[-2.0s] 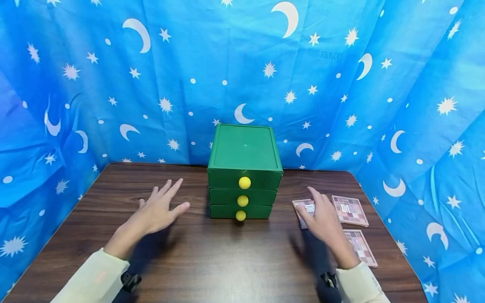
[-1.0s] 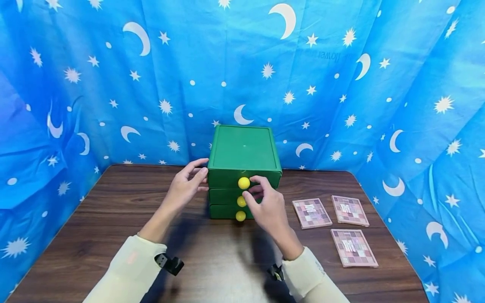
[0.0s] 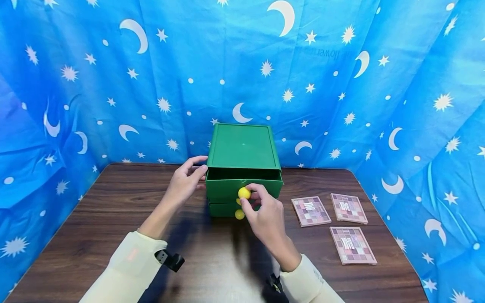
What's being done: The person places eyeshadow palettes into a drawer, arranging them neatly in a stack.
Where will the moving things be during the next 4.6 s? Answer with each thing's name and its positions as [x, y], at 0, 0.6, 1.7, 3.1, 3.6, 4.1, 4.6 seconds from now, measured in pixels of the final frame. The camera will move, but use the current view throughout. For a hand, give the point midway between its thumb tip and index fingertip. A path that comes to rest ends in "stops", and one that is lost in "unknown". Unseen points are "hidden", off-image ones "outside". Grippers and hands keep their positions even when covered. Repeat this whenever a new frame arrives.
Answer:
green drawer with yellow knob: [244, 187] [245, 206] [242, 218] stops
pink eyeshadow palette: [352, 245] [352, 245] hidden [347, 243] [341, 219] [306, 183] [264, 187]
right hand: [233, 191] [235, 219] [299, 208] [331, 235] [321, 212] [288, 184] [247, 190]

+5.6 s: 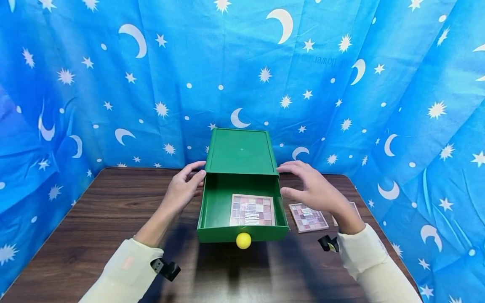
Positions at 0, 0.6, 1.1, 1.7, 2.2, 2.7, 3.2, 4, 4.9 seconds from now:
pink eyeshadow palette: [308, 217] [308, 217] [306, 217] [305, 216] [308, 209] [303, 183] [281, 181] [251, 196] [253, 209]
right hand: [267, 180] [294, 186] [293, 201] [290, 210] [293, 202] [289, 180] [267, 178] [237, 198] [299, 181]

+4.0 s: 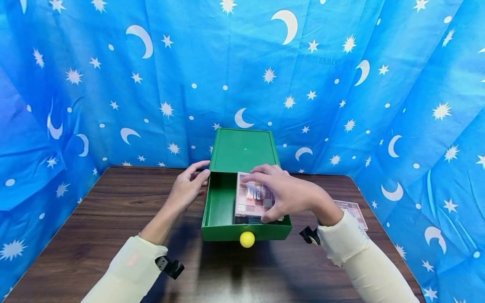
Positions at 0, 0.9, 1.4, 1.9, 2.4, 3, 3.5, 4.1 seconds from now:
pink eyeshadow palette: [255, 195] [256, 208] stops
pink eyeshadow palette: [350, 214] [350, 214] [350, 214] [345, 211] [345, 211] [341, 204] [323, 190] [293, 183]
right hand: [241, 197] [302, 181] [324, 197] [329, 210] [330, 212] [328, 203] [311, 190] [284, 187]

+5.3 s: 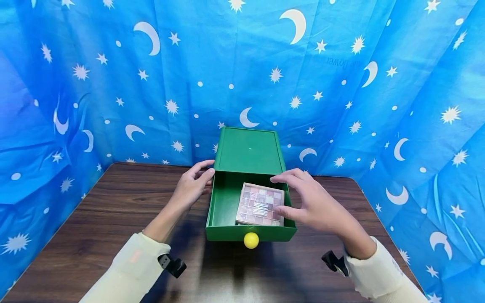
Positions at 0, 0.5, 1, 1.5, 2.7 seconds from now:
green drawer with yellow knob: [251, 229] [251, 229] [251, 229] [250, 227] [248, 189]
right hand: [262, 193] [256, 224] [241, 242] [241, 237] [238, 196]

